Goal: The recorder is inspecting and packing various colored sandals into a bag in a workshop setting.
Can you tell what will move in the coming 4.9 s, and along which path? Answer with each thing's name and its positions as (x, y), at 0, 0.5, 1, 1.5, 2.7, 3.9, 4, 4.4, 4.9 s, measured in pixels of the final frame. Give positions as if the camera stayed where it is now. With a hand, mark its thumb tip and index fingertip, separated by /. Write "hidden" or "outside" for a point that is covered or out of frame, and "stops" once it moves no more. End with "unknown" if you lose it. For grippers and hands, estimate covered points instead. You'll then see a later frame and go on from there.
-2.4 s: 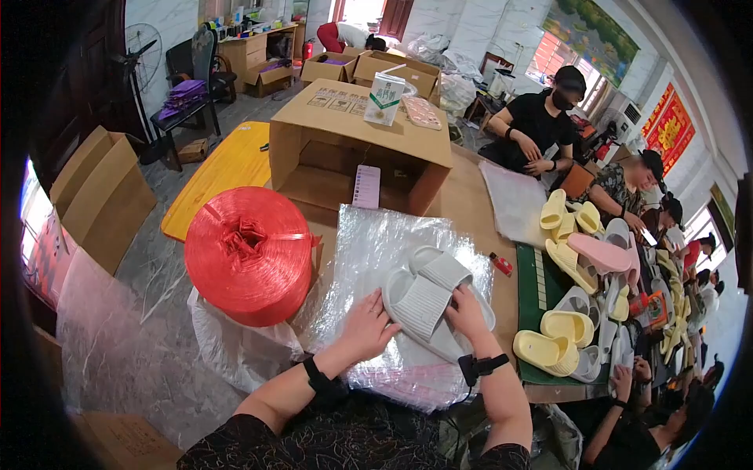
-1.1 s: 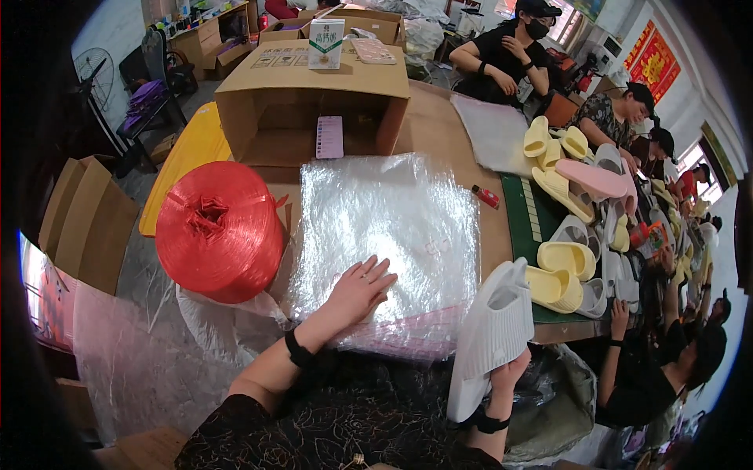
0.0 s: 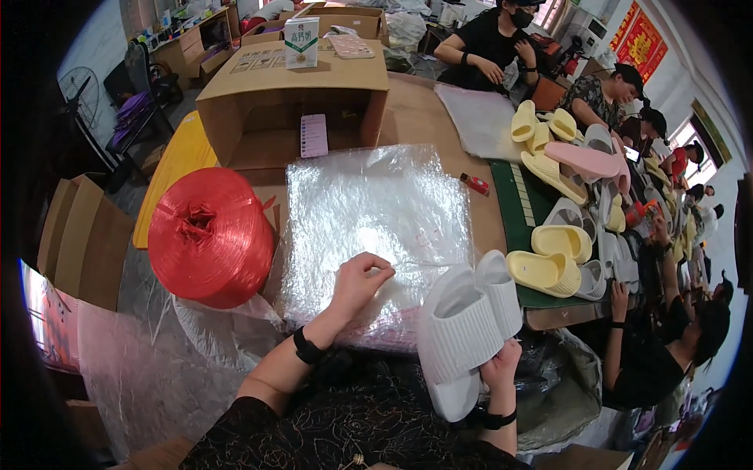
pair of light grey sandals: (468, 329) (440, 336) (432, 316) (416, 235) (424, 245) (542, 380) stops
pair of yellow sandals: (551, 260) (551, 260) (551, 260) (551, 260) (551, 260) (551, 260) (551, 257) (560, 258) (510, 241)
clear plastic bag: (376, 233) (379, 231) (381, 237) (398, 243) (426, 250) (542, 380) stops
left hand: (391, 272)/(386, 267) (394, 259)/(395, 253) (421, 315)/(433, 304) (414, 347)/(435, 340) (351, 274)/(341, 237) (358, 279)/(341, 239) (359, 281)/(343, 240) (360, 283)/(341, 242) (366, 280)/(346, 241)
right hand: (474, 348)/(477, 336) (453, 360)/(458, 345) (439, 328)/(451, 326) (417, 241)/(437, 228) (439, 257)/(442, 257) (540, 261)/(541, 260) (519, 256)/(542, 267) (565, 248)/(578, 265) (519, 245)/(523, 239)

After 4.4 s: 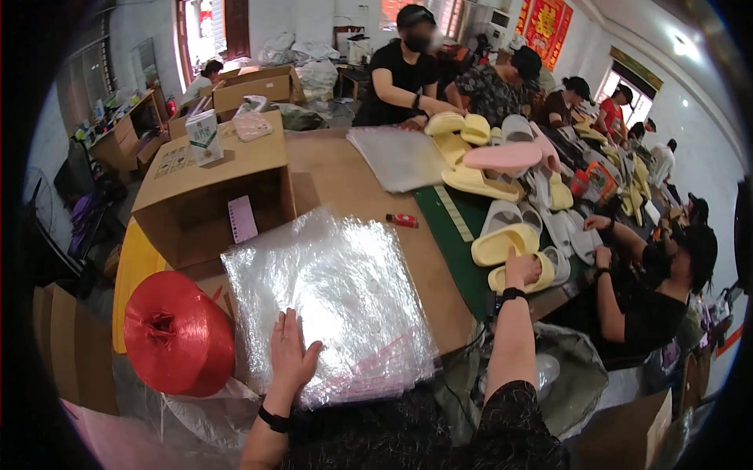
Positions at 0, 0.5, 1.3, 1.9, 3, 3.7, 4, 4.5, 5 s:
pair of yellow sandals: (513, 257) (449, 264) (425, 299) (384, 371) (350, 308) (360, 303) (497, 321) (502, 359) (486, 364)
clear plastic bag: hidden (319, 300) (311, 307) (316, 298) (336, 310) (347, 302) (500, 322) (500, 362) (484, 370)
left hand: (319, 344)/(292, 312) (323, 340)/(295, 310) (345, 369)/(334, 330) (335, 322)/(342, 311) (327, 362)/(319, 323) (329, 352)/(303, 315) (319, 349)/(301, 315) stops
right hand: (514, 247)/(533, 258) (459, 265)/(462, 257) (429, 307)/(433, 307) (408, 382)/(400, 364) (396, 428)/(375, 412) (363, 301)/(376, 301) (501, 330)/(508, 326) (502, 359)/(511, 358) (527, 318)/(536, 316)

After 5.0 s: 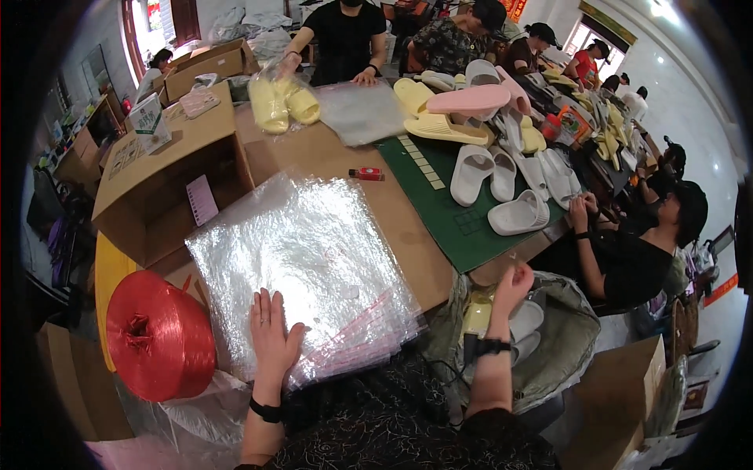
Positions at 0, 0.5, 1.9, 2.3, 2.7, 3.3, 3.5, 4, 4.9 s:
light grey sandal: (514, 216) (518, 219) (331, 290) (331, 290) (333, 277) (428, 294) (424, 322) (372, 343) (317, 265)
light grey sandal: (534, 208) (536, 210) (362, 229) (351, 244) (349, 235) (431, 258) (418, 280) (386, 294) (359, 235)
clear plastic bag: hidden hidden hidden hidden hidden (294, 275) (295, 265) (292, 261) (315, 266)
left hand: (299, 325)/(275, 294) (305, 324)/(278, 295) (310, 321)/(284, 293) (313, 321)/(284, 294) (314, 319)/(286, 292) (326, 334)/(322, 307) (325, 308)/(324, 289) (305, 293)/(307, 274) (363, 358)/(373, 326)
right hand: (511, 267)/(520, 264) (492, 213)/(517, 219) (407, 290)/(407, 277) (400, 303)/(396, 289) (350, 264)/(359, 256) (441, 286)/(439, 281) (431, 317)/(427, 308) (397, 333)/(411, 328) (342, 272)/(353, 262)

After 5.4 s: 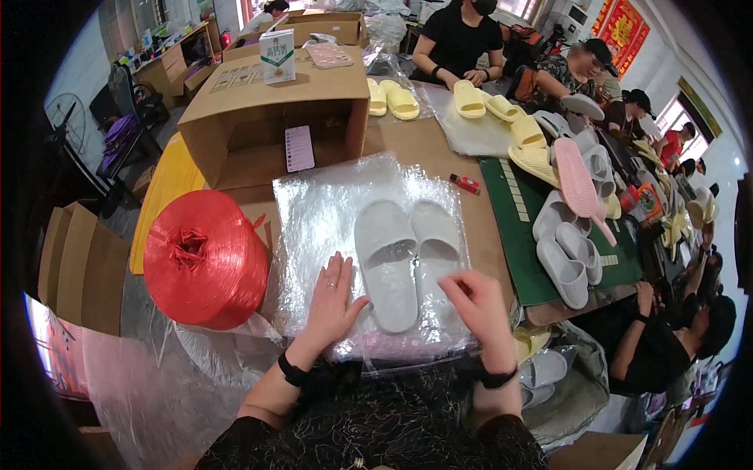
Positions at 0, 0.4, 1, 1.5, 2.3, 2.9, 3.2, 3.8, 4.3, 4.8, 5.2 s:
light grey sandal: (387, 263) (384, 256) (546, 360) (556, 365) (551, 390) stops
light grey sandal: (439, 258) (432, 241) (568, 371) (565, 377) (558, 361) stops
light grey sandal: (580, 251) (580, 251) (580, 251) (580, 251) (580, 251) (580, 251) (580, 251) (580, 251) (517, 229) (401, 242) (401, 242)
light grey sandal: (562, 271) (562, 271) (562, 271) (562, 271) (562, 271) (562, 271) (562, 271) (570, 292) (580, 262) (476, 228) (445, 208)
stack of clear plastic bags: (368, 261) (368, 261) (368, 261) (368, 261) (387, 267) (414, 260) (409, 259) stops
clear plastic bag: (388, 258) (384, 252) (550, 365) (555, 372) stops
left hand: (366, 299)/(348, 260) (369, 307)/(349, 265) (361, 305)/(345, 263) (370, 305)/(354, 263) (350, 290)/(323, 254) (373, 275)/(339, 242) (383, 316)/(375, 276) (378, 321)/(376, 287) stops
right hand: (441, 287)/(444, 289) (404, 249)/(419, 254) (550, 379)/(546, 385) (550, 362)/(555, 378) (456, 267)/(463, 259) (473, 278)/(496, 262) (527, 258)/(553, 253) (562, 306)/(567, 304) (563, 282)/(577, 265) (485, 259)/(487, 240) (467, 237)/(463, 219)

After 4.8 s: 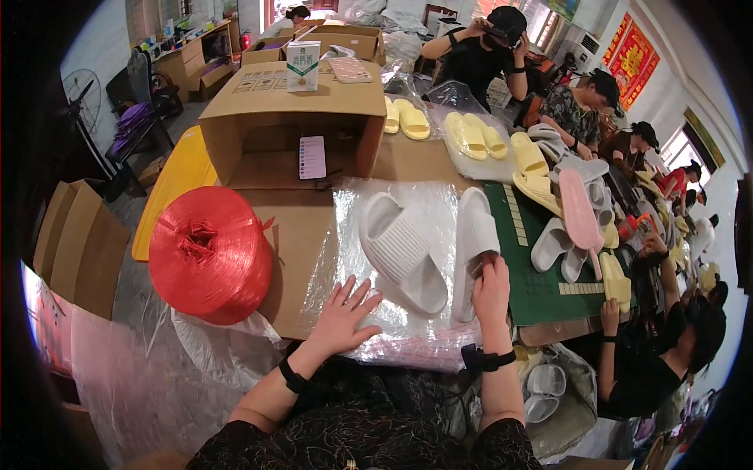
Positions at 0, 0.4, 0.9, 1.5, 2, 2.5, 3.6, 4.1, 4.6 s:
light grey sandal: (401, 253) (401, 253) (400, 255) (404, 300) (461, 308) (494, 355) (495, 362) (493, 361) (485, 367)
light grey sandal: (475, 247) (447, 226) (435, 230) (453, 270) (497, 284) (516, 345) (516, 351) (513, 343) (509, 334)
left hand: (379, 330)/(380, 296) (380, 330)/(381, 296) (381, 329)/(379, 296) (385, 328)/(384, 294) (380, 328)/(381, 296) (404, 314)/(409, 298) (411, 343)/(420, 316) (413, 336)/(420, 316) (406, 304)/(412, 300)
right hand: (482, 278)/(485, 259) (466, 256)/(463, 238) (419, 252)/(431, 248) (443, 296)/(454, 302) (489, 302)/(493, 303) (505, 355)/(513, 338) (501, 362)/(508, 345) stops

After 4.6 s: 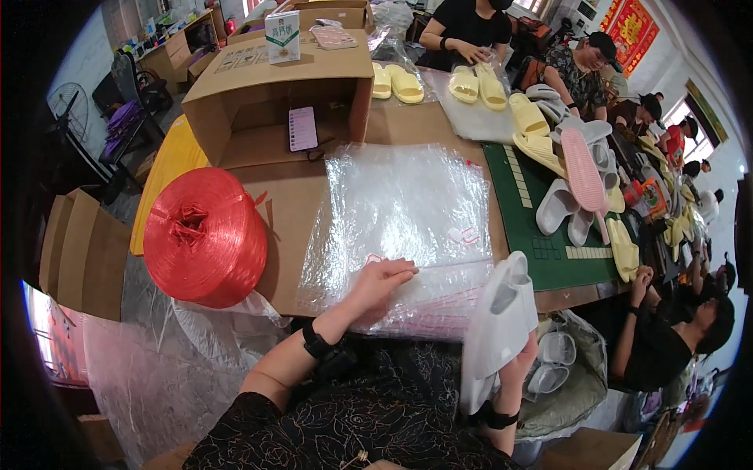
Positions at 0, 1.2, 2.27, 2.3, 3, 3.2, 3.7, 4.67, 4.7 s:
light grey sandal: (492, 336) (402, 234) (395, 217) (395, 216) (544, 330) (552, 353) (556, 351) (562, 360) (562, 360)
light grey sandal: (516, 300) (451, 222) (440, 206) (440, 206) (574, 338) (563, 363) (569, 358) (555, 340) (555, 340)
clear plastic bag: (406, 229) (411, 234) (404, 219) (404, 218) (553, 337) (549, 356) (551, 354) stops
left hand: (407, 272)/(414, 268) (443, 346)/(471, 322) (374, 281)/(370, 239) (374, 282)/(369, 239) (372, 279)/(360, 237) (371, 279)/(360, 237) (371, 279)/(358, 237) (378, 279)/(360, 238) (379, 280)/(361, 239)
right hand: (504, 333)/(515, 313) (424, 234)/(437, 237) (411, 211)/(425, 216) (412, 210)/(425, 215) (558, 346)/(556, 352) (530, 340)/(558, 356) (535, 329)/(558, 330) (527, 222)/(544, 215) (525, 220)/(542, 213)

